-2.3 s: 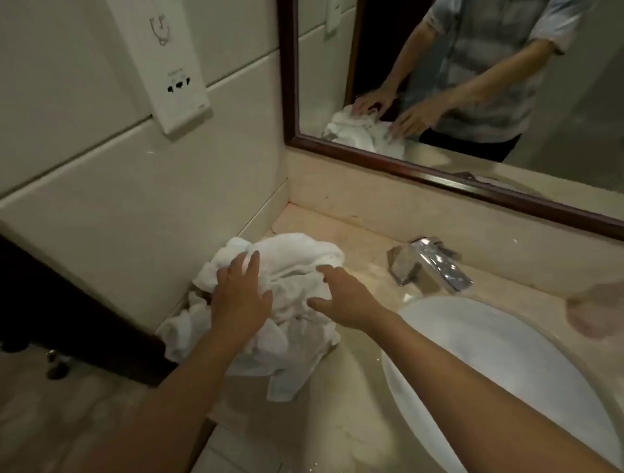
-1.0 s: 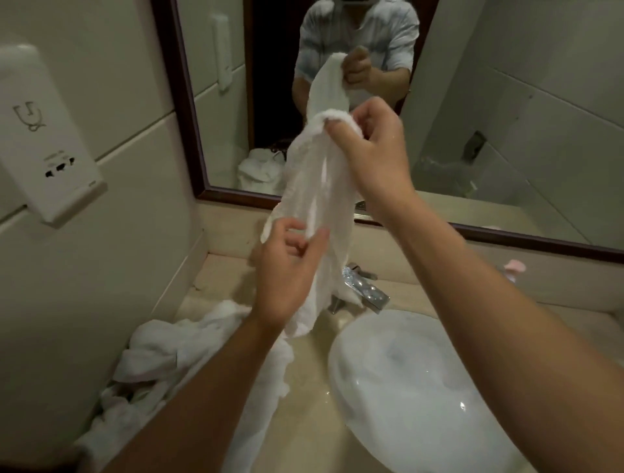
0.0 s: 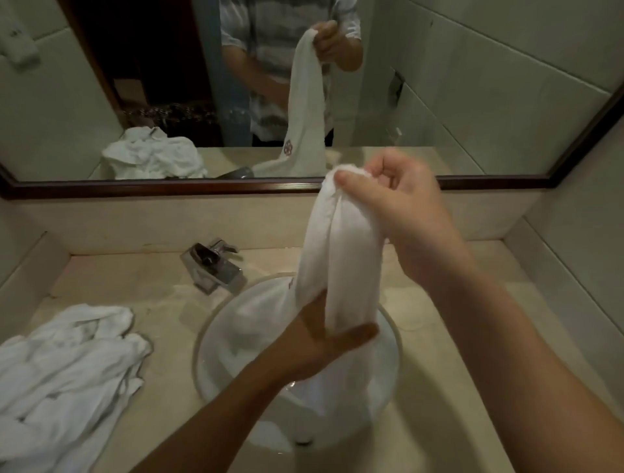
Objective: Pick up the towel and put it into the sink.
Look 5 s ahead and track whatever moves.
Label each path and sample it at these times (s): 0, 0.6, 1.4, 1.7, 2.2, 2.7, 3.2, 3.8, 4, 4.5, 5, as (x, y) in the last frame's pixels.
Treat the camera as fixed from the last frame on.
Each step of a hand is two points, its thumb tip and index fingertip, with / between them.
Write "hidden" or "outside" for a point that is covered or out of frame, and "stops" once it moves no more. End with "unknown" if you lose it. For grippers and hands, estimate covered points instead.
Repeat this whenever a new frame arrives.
white towel with red flower emblem: (336, 288) (345, 322) (353, 275) (358, 270) (357, 268) (316, 305) (296, 327) (266, 324) (271, 326) (274, 329) (267, 339)
left hand: (374, 317)/(362, 297) (343, 276)/(353, 285) (346, 208)/(363, 222) (352, 207)/(368, 219) (350, 205)/(372, 217) (282, 285)/(313, 291) (255, 322)/(265, 326) (257, 307)/(275, 325) (256, 300)/(272, 321) (271, 316)/(283, 329) (243, 318)/(259, 324)
right hand: (335, 174)/(354, 187) (339, 257)/(336, 263) (379, 226)/(370, 211) (386, 229)/(372, 211) (384, 226)/(372, 210) (341, 317)/(311, 322) (297, 333)/(309, 327) (264, 321)/(260, 323) (263, 324)/(258, 331) (275, 318)/(269, 326) (294, 333)/(285, 329)

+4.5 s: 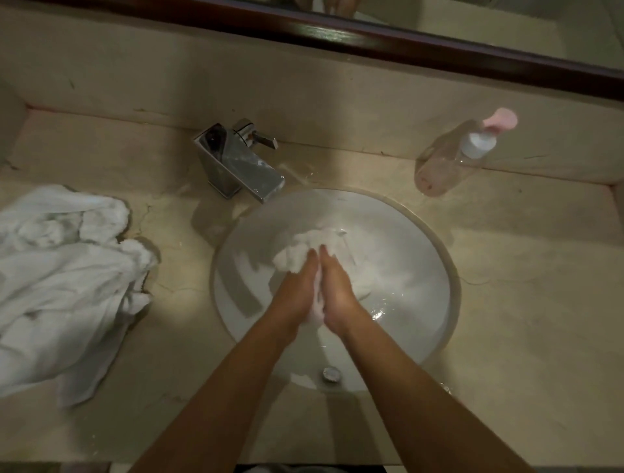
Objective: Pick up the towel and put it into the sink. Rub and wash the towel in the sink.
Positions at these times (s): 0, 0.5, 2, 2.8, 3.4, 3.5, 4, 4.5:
white towel with red flower emblem: (317, 263) (307, 274) (333, 299) (296, 270) (300, 288) (302, 283) (302, 306) (303, 289)
left hand: (314, 246)/(322, 259) (279, 245)/(295, 251) (324, 301)/(331, 301) (303, 257)/(317, 275) (280, 272)/(283, 280) (268, 278)/(262, 276) (302, 279)/(316, 300) (296, 264)/(309, 273)
right hand: (316, 246)/(304, 252) (336, 267)/(322, 258) (384, 294)/(366, 278) (310, 260)/(304, 274) (314, 255)/(314, 259) (340, 274)/(332, 269) (321, 285)/(301, 301) (317, 261)/(318, 274)

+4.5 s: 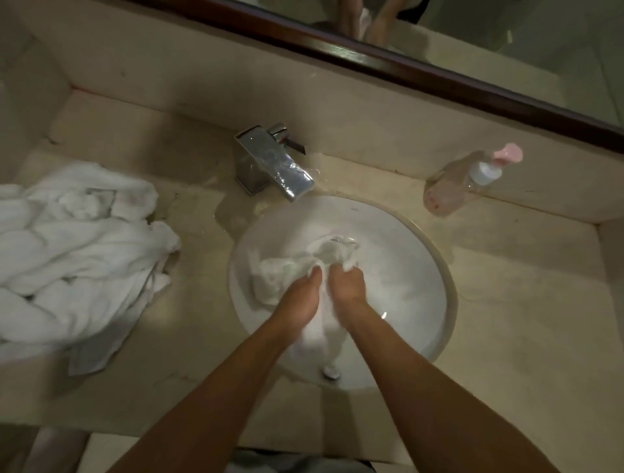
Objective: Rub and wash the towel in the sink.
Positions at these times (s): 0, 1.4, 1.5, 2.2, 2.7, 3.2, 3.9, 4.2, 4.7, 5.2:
white towel with red flower emblem: (312, 288) (314, 274) (313, 271) (331, 285) (318, 301) (327, 286) (328, 288) (326, 299) (324, 285) (319, 287)
left hand: (310, 263)/(318, 273) (317, 254)/(320, 276) (319, 258)/(320, 274) (320, 279)/(325, 290) (312, 254)/(299, 269) (329, 248)/(332, 263) (303, 267)/(314, 269) (311, 267)/(321, 275) (320, 241)/(332, 270) (316, 257)/(319, 268)
right hand: (328, 262)/(326, 276) (334, 252)/(319, 265) (334, 253)/(324, 262) (358, 299)/(344, 290) (348, 274)/(333, 273) (340, 242)/(331, 256) (368, 263)/(352, 260) (354, 281)/(336, 281) (332, 248)/(313, 259) (326, 254)/(312, 263)

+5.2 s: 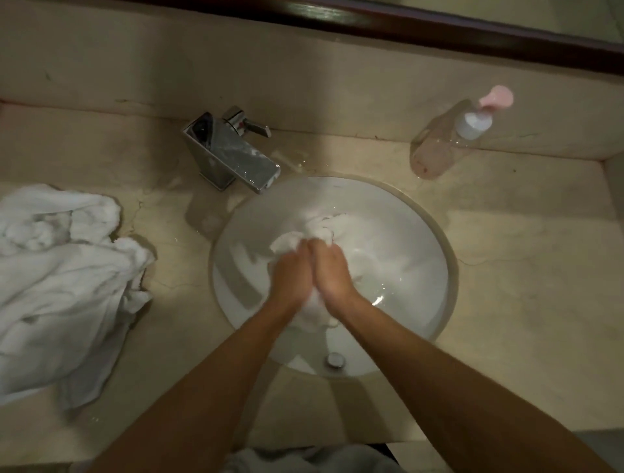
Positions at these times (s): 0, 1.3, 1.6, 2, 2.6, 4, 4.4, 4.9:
white towel with red flower emblem: (310, 278) (304, 271) (318, 272) (318, 283) (308, 277) (304, 291) (311, 291) (314, 273)
left hand: (301, 247)/(308, 257) (298, 248)/(303, 251) (267, 245)/(290, 253) (267, 238)/(293, 246) (295, 235)/(307, 257) (295, 247)/(316, 259) (302, 246)/(307, 261) (282, 262)/(285, 248)
right hand: (312, 242)/(299, 253) (311, 234)/(306, 237) (381, 239)/(342, 244) (373, 241)/(332, 256) (311, 231)/(303, 243) (321, 244)/(318, 260) (321, 229)/(309, 249) (367, 232)/(344, 239)

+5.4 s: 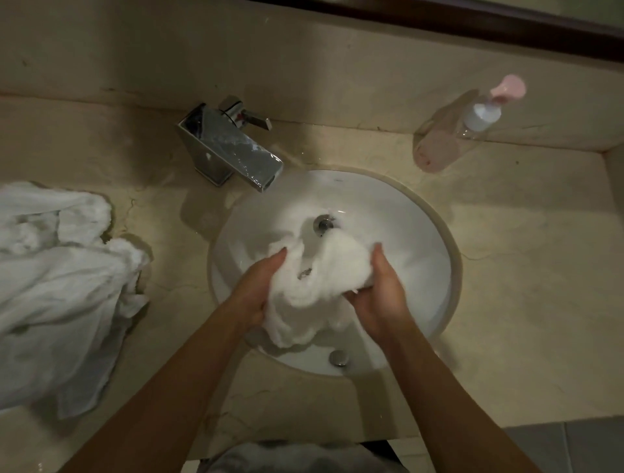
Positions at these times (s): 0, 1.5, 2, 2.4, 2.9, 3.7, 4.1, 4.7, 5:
white towel with red flower emblem: (312, 286) (331, 258) (309, 299) (299, 299) (316, 322) (318, 292) (316, 295) (321, 290) (319, 322)
left hand: (292, 246)/(305, 260) (267, 223)/(279, 218) (238, 256)/(262, 254) (277, 269)/(273, 235) (253, 313)/(264, 309) (325, 271)/(330, 277) (315, 260)/(323, 277) (308, 253)/(310, 269) (281, 289)/(300, 289)
right hand: (366, 245)/(345, 248) (419, 215)/(415, 233) (336, 336)/(347, 297) (299, 323)/(305, 294) (372, 309)/(383, 343) (335, 260)/(335, 276) (328, 254)/(328, 266) (346, 255)/(338, 256) (349, 297)/(320, 307)

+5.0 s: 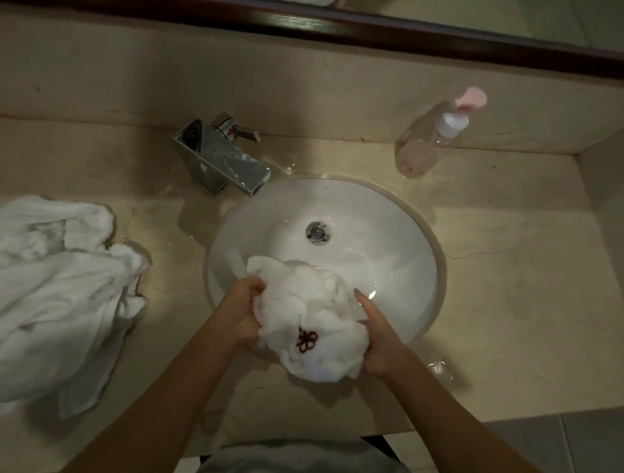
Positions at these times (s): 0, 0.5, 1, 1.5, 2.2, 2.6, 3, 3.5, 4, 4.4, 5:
white towel with red flower emblem: (309, 320) (311, 285) (311, 294) (307, 289) (309, 287) (313, 280) (301, 284) (305, 260) (311, 286) (307, 272) (307, 272)
left hand: (272, 289)/(290, 289) (308, 243)/(317, 254) (304, 237)/(311, 251) (253, 259)/(255, 257) (309, 242)/(319, 261) (286, 270)/(286, 250) (272, 255)/(301, 264) (297, 216)/(310, 232) (279, 276)/(287, 274) (302, 247)/(310, 258) (301, 250)/(316, 267)
right hand: (337, 295)/(310, 306) (326, 226)/(311, 243) (335, 243)/(301, 262) (368, 261)/(353, 264) (322, 247)/(307, 251) (353, 250)/(339, 247) (314, 261)/(310, 263) (317, 209)/(307, 223) (337, 261)/(305, 279) (311, 239)/(301, 262) (321, 224)/(311, 240)

